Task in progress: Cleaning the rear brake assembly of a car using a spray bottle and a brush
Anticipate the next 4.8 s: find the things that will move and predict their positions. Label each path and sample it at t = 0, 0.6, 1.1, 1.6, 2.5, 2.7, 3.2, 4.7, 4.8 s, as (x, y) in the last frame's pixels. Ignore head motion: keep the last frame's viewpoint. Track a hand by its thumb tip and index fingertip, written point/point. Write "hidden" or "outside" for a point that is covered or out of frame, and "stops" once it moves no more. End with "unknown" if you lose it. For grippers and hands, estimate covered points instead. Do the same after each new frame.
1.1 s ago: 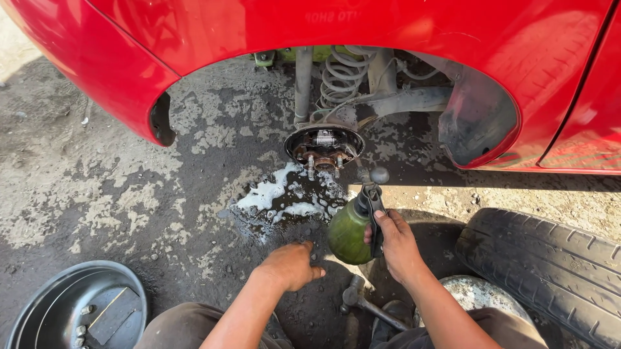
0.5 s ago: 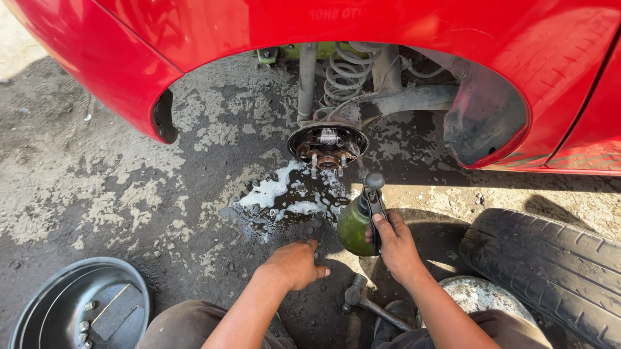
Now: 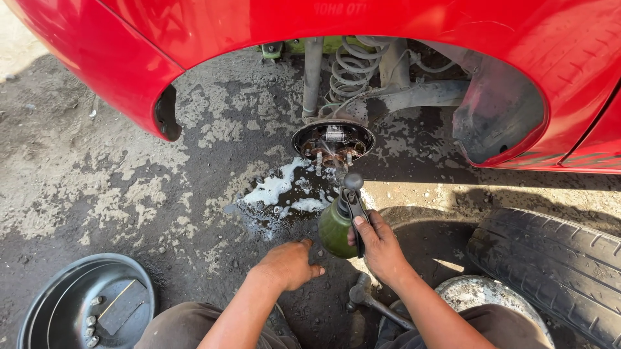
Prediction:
green pump spray bottle: (343, 223) (333, 222) (310, 219) (292, 226) (345, 228) (355, 220) (352, 215) (320, 250) (309, 257)
left hand: (322, 271)/(304, 249) (335, 269)/(317, 252) (319, 224)/(321, 227) (303, 228)/(309, 236) (350, 233)/(352, 233) (355, 223)/(359, 221) (365, 222)/(368, 223) (323, 248)/(311, 246) (307, 262)/(299, 257)
right hand: (359, 220)/(352, 223) (343, 227)/(338, 230) (322, 240)/(320, 228) (329, 270)/(329, 250) (365, 288)/(364, 279) (374, 290)/(373, 284) (377, 289)/(371, 278) (353, 297)/(351, 276) (349, 296)/(347, 272)

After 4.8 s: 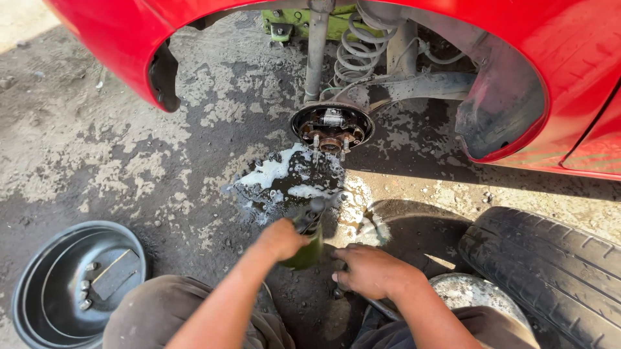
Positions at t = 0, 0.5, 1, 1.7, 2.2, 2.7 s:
green pump spray bottle: (304, 239) (190, 237) (179, 250) (165, 258) stops
left hand: (301, 243)/(293, 238) (179, 245)/(171, 248) (175, 262)/(165, 265) (128, 304)/(139, 302) (190, 316)/(176, 283) (166, 321)/(163, 332)
right hand: (339, 278)/(339, 256) (367, 289)/(372, 264) (371, 287)/(380, 265) (361, 282)/(368, 257) (344, 281)/(351, 260) (374, 267)/(382, 248)

